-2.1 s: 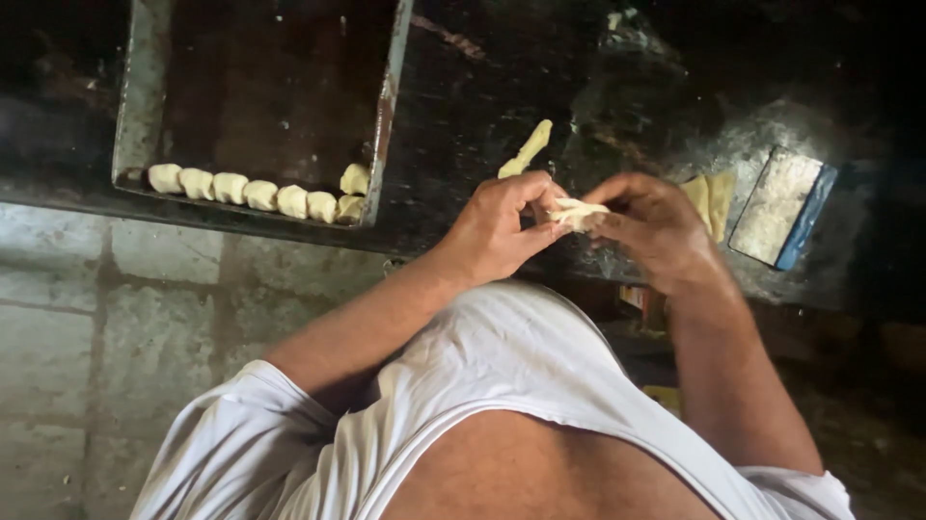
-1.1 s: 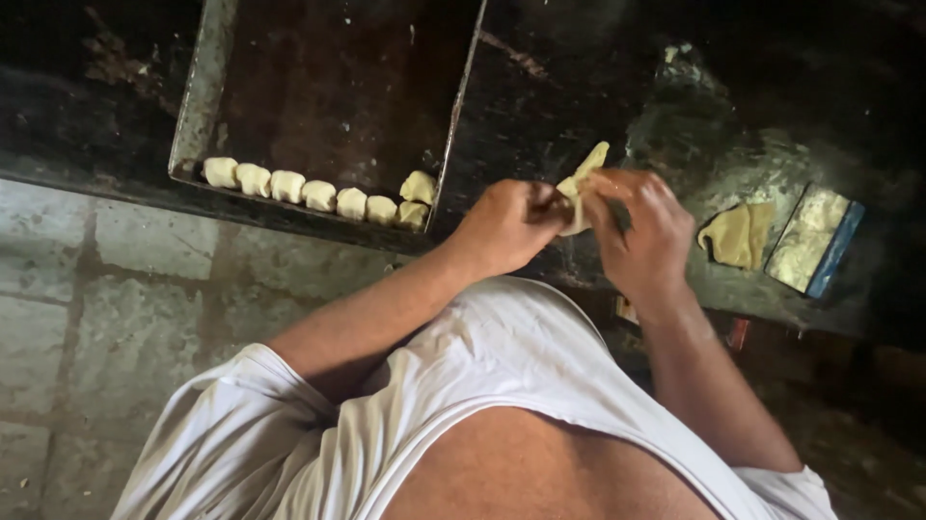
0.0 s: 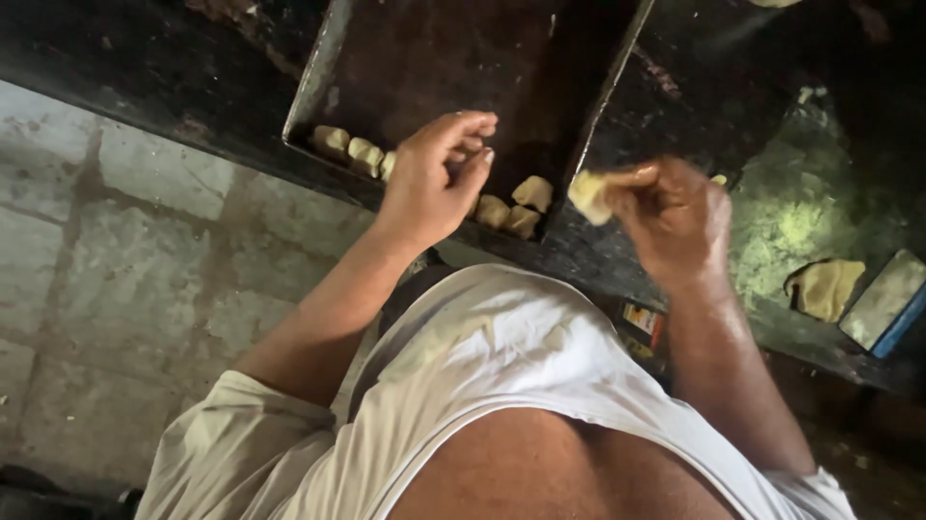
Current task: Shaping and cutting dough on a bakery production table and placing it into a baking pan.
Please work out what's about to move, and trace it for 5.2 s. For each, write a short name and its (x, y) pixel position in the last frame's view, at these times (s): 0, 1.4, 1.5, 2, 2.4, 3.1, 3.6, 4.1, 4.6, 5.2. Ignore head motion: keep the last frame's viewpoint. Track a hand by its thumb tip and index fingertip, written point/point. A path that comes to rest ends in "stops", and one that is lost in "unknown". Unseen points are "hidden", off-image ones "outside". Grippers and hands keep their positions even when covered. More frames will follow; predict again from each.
pale dough piece: (590, 195) hidden hidden (510, 140) stops
pale dough piece: (820, 287) (820, 287) (820, 287) (818, 291) (760, 249) (742, 233) (734, 283) (713, 269) (705, 253) (681, 218)
left hand: (486, 155)/(491, 120) (520, 121)/(533, 96) (546, 135)/(562, 106) (623, 233)/(636, 218) (655, 242)/(663, 219) (650, 222)/(656, 207) (633, 234)/(617, 226) (622, 259)/(632, 226) (600, 234)/(615, 209) (624, 219)/(637, 213)
right hand: (619, 182)/(619, 179) (847, 269)/(847, 247) (813, 271)/(817, 242) (752, 275)/(774, 265) (697, 243)/(715, 217) (671, 215)/(670, 199) (684, 291)/(702, 283) (695, 256)/(699, 245) (787, 312)/(787, 284) (623, 251)/(648, 230)

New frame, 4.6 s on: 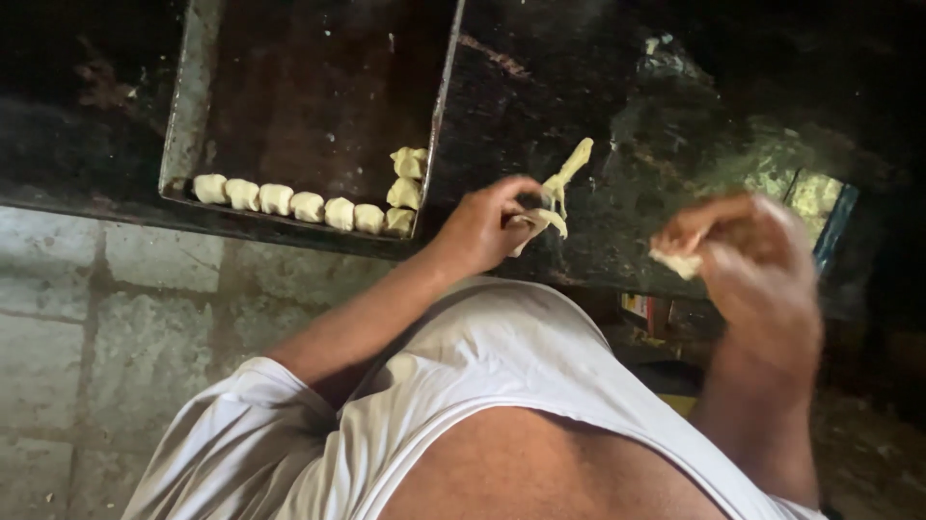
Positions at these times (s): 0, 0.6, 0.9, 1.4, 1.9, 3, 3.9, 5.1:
pale dough piece: (541, 224) (545, 197) (543, 192) (529, 190) (512, 228) (454, 183) (451, 150) hidden
left hand: (535, 227)/(543, 200) (549, 207)/(563, 199) (550, 199)/(559, 184) (535, 192)/(537, 163) (508, 178)/(493, 132) (448, 185)/(448, 167) (469, 154)/(460, 134) (453, 168)/(454, 138)
right hand: (689, 261)/(681, 235) (555, 238)/(567, 213) (569, 237)/(568, 229) (554, 244)/(552, 238) (538, 228)/(528, 206) (458, 201)/(464, 156) (557, 210)/(557, 195) (723, 251)/(785, 221)

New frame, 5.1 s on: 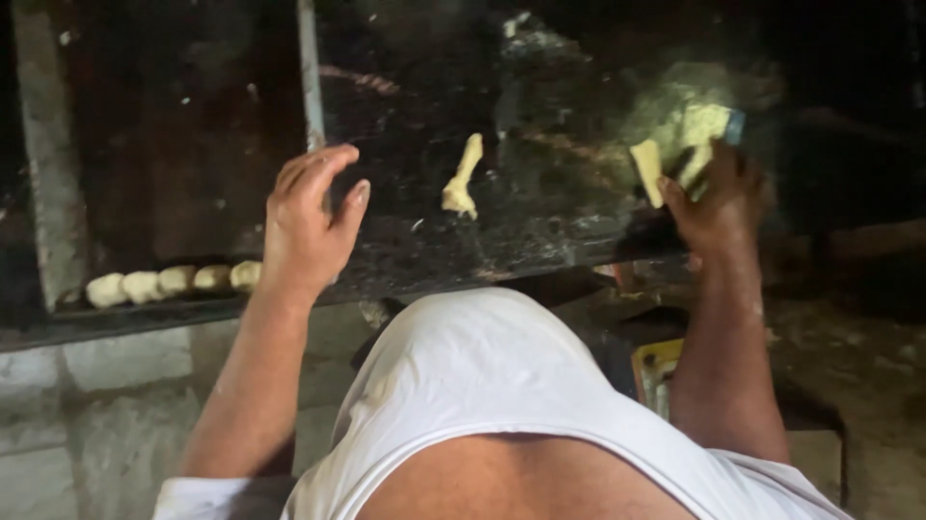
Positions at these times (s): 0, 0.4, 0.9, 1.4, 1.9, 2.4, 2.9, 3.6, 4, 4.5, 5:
pale dough piece: (648, 170) (576, 180) (501, 190) (353, 192) (413, 208) (410, 208) (418, 212) (417, 224) (402, 227) (396, 225) (388, 225)
left hand: (358, 186)/(349, 156) (409, 203)/(410, 179) (446, 219)/(452, 209) (391, 179)/(402, 166) (425, 180)/(453, 190) (427, 187)/(451, 183) (452, 222)/(432, 225) (451, 230)/(452, 220) (440, 218)/(455, 207) (425, 204)/(431, 186) (420, 193)/(439, 197)
right hand: (664, 188)/(714, 143) (636, 202)/(616, 171) (540, 198)/(532, 164) (456, 203)/(445, 189) (454, 184)/(458, 169) (454, 218)/(446, 196) (462, 206)/(453, 186) (439, 177)/(442, 164) (451, 248)/(455, 226) (457, 239)/(450, 232) (447, 228)/(425, 215)

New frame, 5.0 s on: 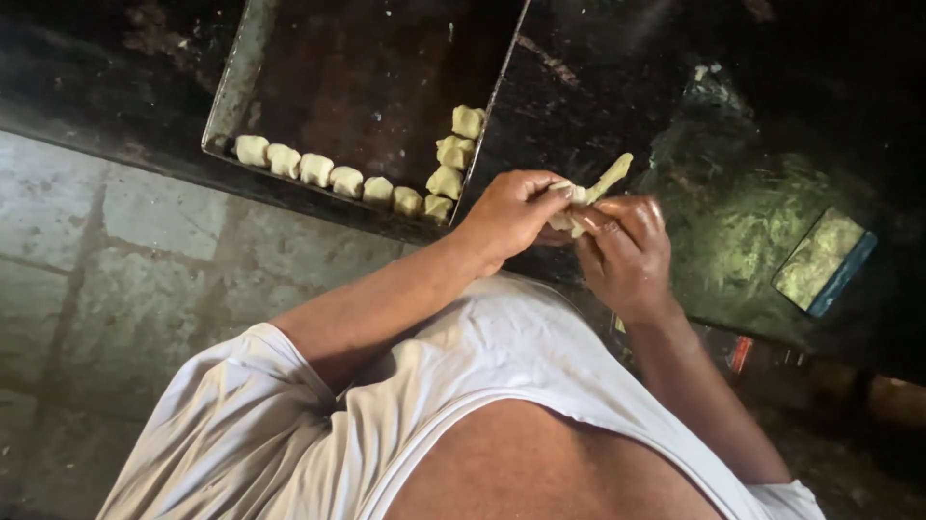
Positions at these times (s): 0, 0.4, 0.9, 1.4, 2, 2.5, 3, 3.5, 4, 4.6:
pale dough piece: (467, 121) (467, 121) (467, 121) (467, 121) (467, 121) (512, 115) (503, 103) (472, 93) (484, 87) (503, 78)
pale dough piece: (569, 207) (583, 206) (549, 218) (571, 220) hidden hidden hidden hidden hidden hidden
thin dough scrap: (611, 175) (611, 175) (611, 175) (611, 175) (611, 175) (611, 175) (611, 175) (611, 175) (611, 175) (559, 255)
left hand: (568, 193)/(581, 204) (570, 214)/(562, 204) (541, 166)/(536, 122) (450, 169)/(457, 145) (459, 143)/(459, 116) (519, 110)/(520, 102) (509, 99)/(508, 87) (480, 96)/(483, 83) (495, 149)/(499, 85) (482, 159)/(488, 110)
right hand: (581, 234)/(577, 213) (597, 199)/(590, 160) (563, 216)/(569, 209) (566, 227)/(565, 194) (532, 139)/(526, 83) (631, 222)/(628, 199) (650, 245)/(648, 227) (626, 231)/(624, 218) (640, 193)/(643, 172) (567, 256)/(560, 244)

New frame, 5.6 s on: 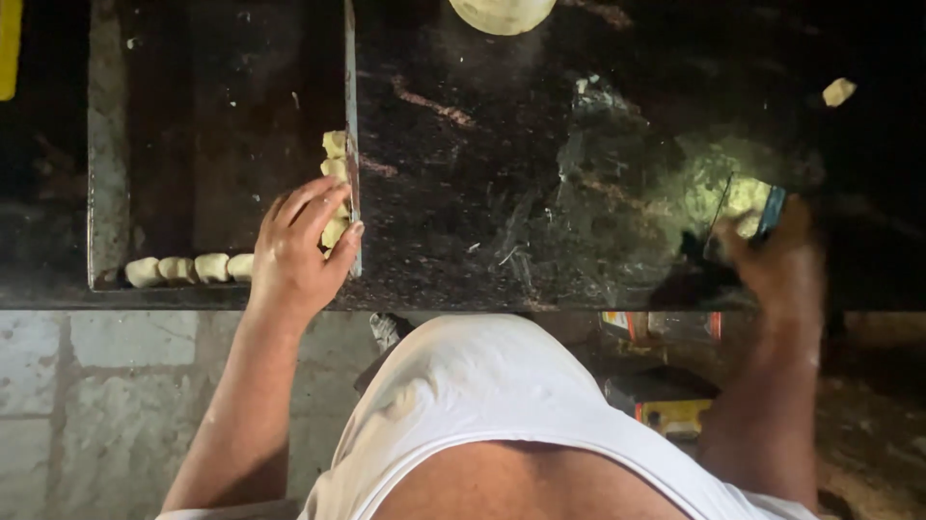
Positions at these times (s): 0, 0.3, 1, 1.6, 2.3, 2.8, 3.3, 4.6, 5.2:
blue-handled metal dough scraper: (750, 209) (730, 198) (643, 47) (841, 209) (771, 248) (472, 223) (468, 185) (580, 233) (908, 218)
left hand: (355, 226)/(344, 187) (347, 220)/(333, 167) (371, 197)/(366, 164) (284, 214)/(277, 183) (294, 202)/(292, 183) (419, 192)/(419, 158) (492, 311)/(491, 245) (470, 259)/(468, 224) (429, 263)/(404, 225)
right hand: (718, 225)/(772, 190) (728, 211)/(787, 178) (656, 49)/(672, 21) (809, 200)/(803, 191) (772, 249)/(750, 250) (497, 225)/(502, 196) (528, 172)/(518, 148) (583, 244)/(590, 232) (915, 229)/outside

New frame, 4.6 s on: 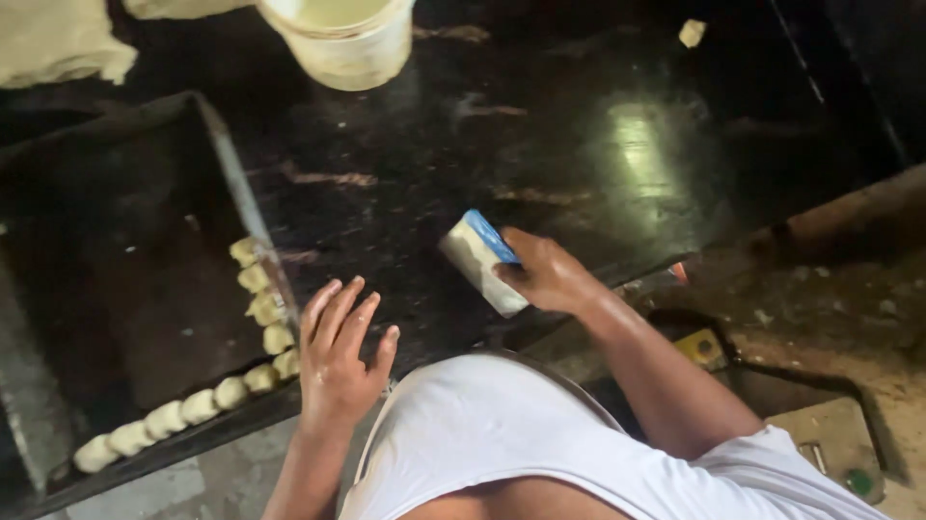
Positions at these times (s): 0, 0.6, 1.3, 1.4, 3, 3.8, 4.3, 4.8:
blue-handled metal dough scraper: (486, 261) (797, 124) (753, 122) stops
white plastic bucket: (343, 32) (343, 32) (322, 4) (351, 10) outside stops
left hand: (388, 327)/(373, 297) (362, 338)/(324, 313) (379, 344)/(336, 316) (379, 344)/(338, 315) (352, 334)/(314, 309) (333, 330)/(293, 311) (336, 322)/(301, 303) (344, 323)/(299, 296)
right hand: (502, 264)/(506, 250) (809, 130)/(827, 122) (359, 87)/(355, 51) (383, 99)/(399, 75) outside (319, 205)/(304, 143) (588, 123)/(629, 86) (271, 224)/(243, 173)

